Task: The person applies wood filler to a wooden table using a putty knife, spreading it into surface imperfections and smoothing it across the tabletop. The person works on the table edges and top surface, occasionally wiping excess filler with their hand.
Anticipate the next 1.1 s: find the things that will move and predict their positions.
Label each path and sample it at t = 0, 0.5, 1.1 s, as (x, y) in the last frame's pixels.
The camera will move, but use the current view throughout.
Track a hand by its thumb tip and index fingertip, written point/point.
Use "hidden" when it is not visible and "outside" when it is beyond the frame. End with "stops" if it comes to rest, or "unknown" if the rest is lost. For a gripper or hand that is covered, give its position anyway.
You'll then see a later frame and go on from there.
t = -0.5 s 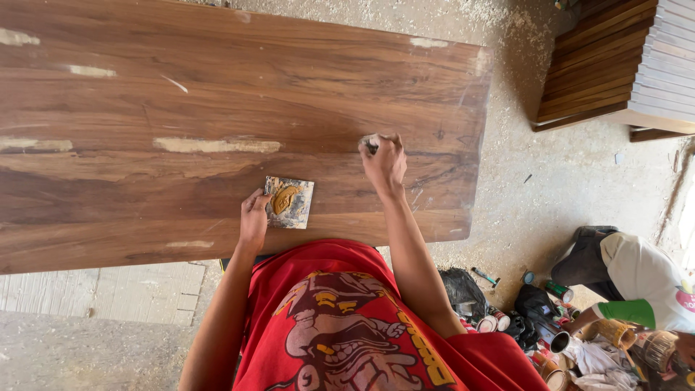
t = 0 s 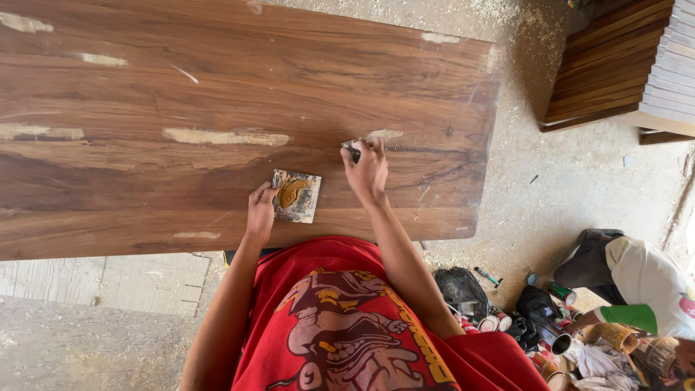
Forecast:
square palette with wood filler: (295, 197) (296, 201) (249, 200)
left hand: (278, 184)/(286, 183) (276, 184)/(283, 186) (227, 186)/(234, 179)

